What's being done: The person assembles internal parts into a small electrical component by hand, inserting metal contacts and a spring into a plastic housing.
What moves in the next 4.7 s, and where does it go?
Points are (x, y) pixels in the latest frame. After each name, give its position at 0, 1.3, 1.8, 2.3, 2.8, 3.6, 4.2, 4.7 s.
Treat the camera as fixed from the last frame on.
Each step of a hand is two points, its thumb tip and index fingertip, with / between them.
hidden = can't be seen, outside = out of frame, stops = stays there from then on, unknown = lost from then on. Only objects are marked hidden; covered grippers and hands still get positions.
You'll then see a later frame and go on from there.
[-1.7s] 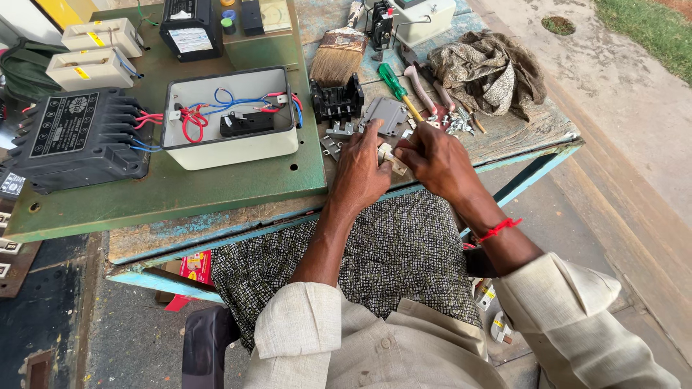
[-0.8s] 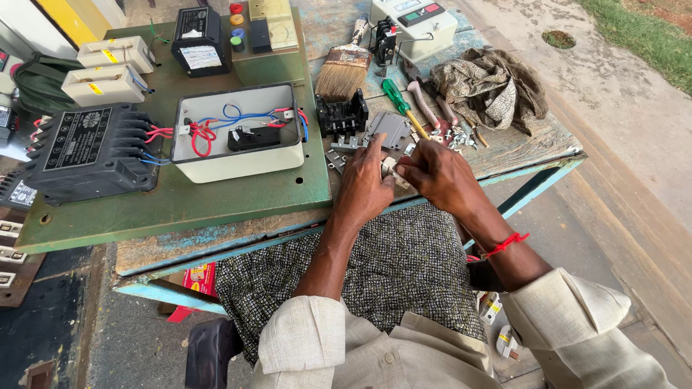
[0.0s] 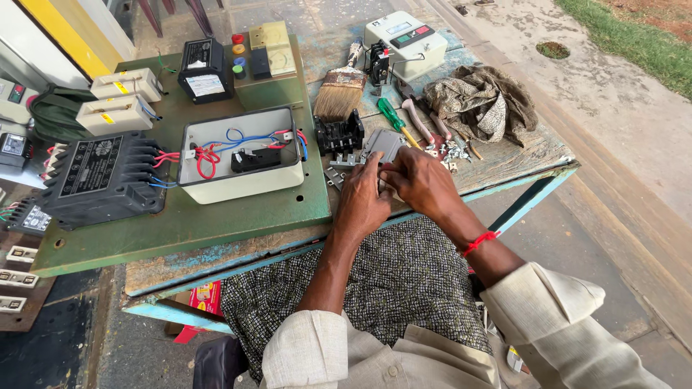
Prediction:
right hand: (384, 176)/(403, 179) (395, 179)/(412, 184) (390, 178)/(407, 183) (390, 180)/(405, 187) (392, 176)/(410, 184) (392, 181)/(411, 186) (399, 184)/(415, 190) (399, 180)/(421, 189)

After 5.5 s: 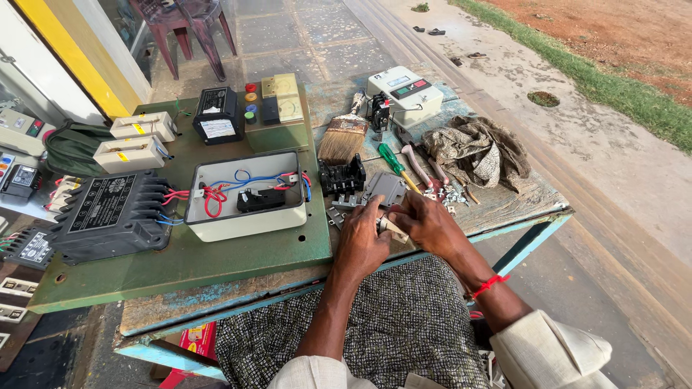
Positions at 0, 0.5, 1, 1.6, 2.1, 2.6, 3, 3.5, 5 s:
white plastic coil housing: (391, 228) (388, 229) (393, 227) (383, 223) stops
small reddish sandpaper piece: hidden hidden hidden (424, 218) (393, 231) (398, 216) (394, 215) (387, 227) (421, 215)
left hand: (388, 236)/(377, 194) (386, 233)/(378, 194) (386, 237)/(382, 194) (387, 229)/(380, 220) (389, 226)/(385, 204) (384, 232)/(381, 210) (381, 227)/(378, 212) (386, 225)/(378, 212) (359, 214)/(383, 209)
right hand: (389, 215)/(408, 222) (387, 219)/(407, 225) (397, 206)/(408, 212) (426, 207)/(423, 220) (391, 216)/(398, 231) (386, 214)/(394, 226) (382, 214)/(400, 228) (380, 227)/(390, 237) (425, 212)/(422, 222)

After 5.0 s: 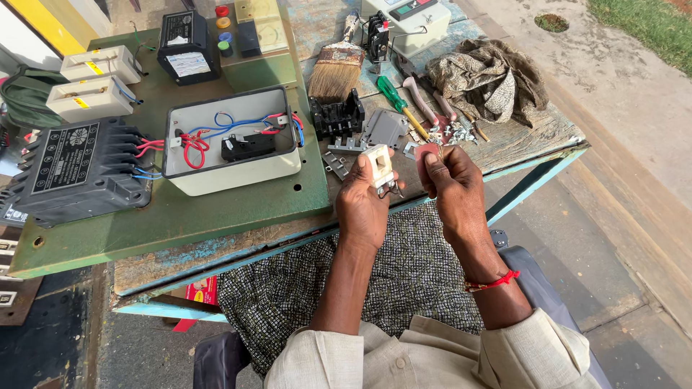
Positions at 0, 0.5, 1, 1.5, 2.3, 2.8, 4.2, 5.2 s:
small reddish sandpaper piece: (426, 158) (400, 173) (400, 161) (394, 170) (390, 173) (388, 169) (392, 165) (398, 158)
left hand: (357, 158)/(383, 151) (361, 154)/(386, 155) (363, 153)/(385, 154) (362, 153)/(381, 154) (356, 152)/(374, 151) (358, 153)/(377, 153) (364, 158)/(381, 162) (370, 157)/(389, 164)
right hand: (431, 154)/(427, 165) (397, 173)/(403, 183) (394, 163)/(405, 171) (387, 173)/(400, 182) (387, 174)/(394, 182) (385, 172)/(394, 176) (389, 166)/(396, 171) (397, 164)/(405, 167)

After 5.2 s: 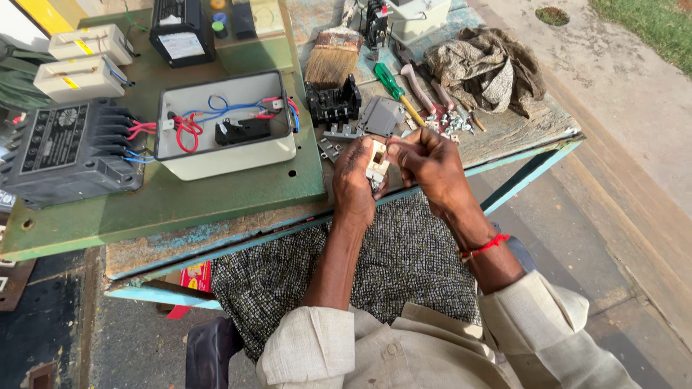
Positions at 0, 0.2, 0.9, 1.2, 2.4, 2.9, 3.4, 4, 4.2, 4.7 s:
small reddish sandpaper piece: (394, 144) (393, 146) (391, 159) (392, 154) (398, 152) (389, 165) (391, 144) (389, 164) (392, 143) (394, 139)
left hand: (365, 142)/(384, 149) (367, 142)/(385, 149) (367, 140)/(386, 147) (366, 140)/(386, 147) (361, 142)/(377, 147) stops
right hand: (392, 149)/(401, 153) (393, 146)/(399, 148) (391, 153)/(399, 154) (391, 150)/(400, 153) (383, 151)/(393, 156) (377, 168)/(385, 171) (383, 147)/(392, 153) (376, 165)/(384, 167) (382, 139)/(390, 144) (383, 138)/(393, 146)

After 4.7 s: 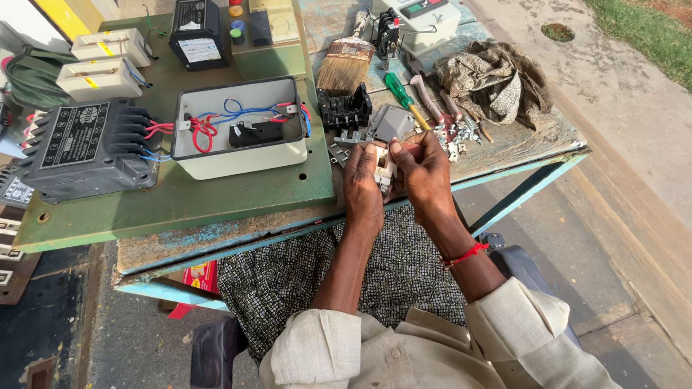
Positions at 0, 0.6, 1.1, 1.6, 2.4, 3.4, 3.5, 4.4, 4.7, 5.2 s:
white plastic coil housing: (384, 169) (382, 163) (385, 169) (383, 169) (387, 170) (380, 163) (381, 158) (377, 163) (374, 160) (393, 158)
small reddish sandpaper piece: (405, 147) (402, 168) (407, 158) (404, 150) (413, 143) (401, 156) (396, 162) (401, 188) (406, 186) (420, 167)
left hand: (369, 149)/(384, 152) (368, 145)/(382, 149) (373, 149)/(385, 150) (369, 150)/(382, 149) (374, 149)/(386, 149) (366, 147)/(380, 148) (365, 144)/(379, 145) (361, 149)/(375, 135) (358, 149)/(367, 143) (389, 154)/(384, 128)
right hand: (395, 146)/(404, 153) (388, 166)/(396, 172) (396, 155)/(404, 160) (395, 147)/(400, 154) (399, 141)/(406, 148) (392, 154)/(401, 166) (388, 163)/(397, 171) (407, 177)/(406, 182) (413, 174)/(411, 181) (434, 157)/(432, 163)

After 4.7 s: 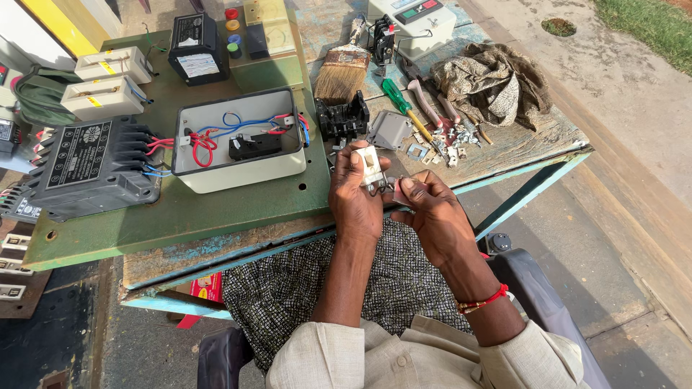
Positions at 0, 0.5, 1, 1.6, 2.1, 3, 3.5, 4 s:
white plastic coil housing: (370, 168) (387, 166) (399, 167) (380, 153) (388, 150) (392, 151) stops
small reddish sandpaper piece: (402, 192) (415, 173) (412, 143) (423, 159) (405, 156) (402, 135) (404, 146) (404, 143)
left hand: (353, 157)/(362, 151) (382, 162)/(377, 135) (394, 160)/(391, 140) (381, 155)/(382, 136) (376, 134)/(387, 127) (383, 136)/(395, 150) (382, 136)/(383, 138) (387, 139)/(386, 136)
right hand: (408, 180)/(407, 187) (429, 162)/(427, 169) (409, 138)/(412, 140) (417, 152)/(419, 153) (394, 158)/(400, 161) (393, 136)/(403, 139) (396, 149)/(406, 149) (394, 144)/(405, 146)

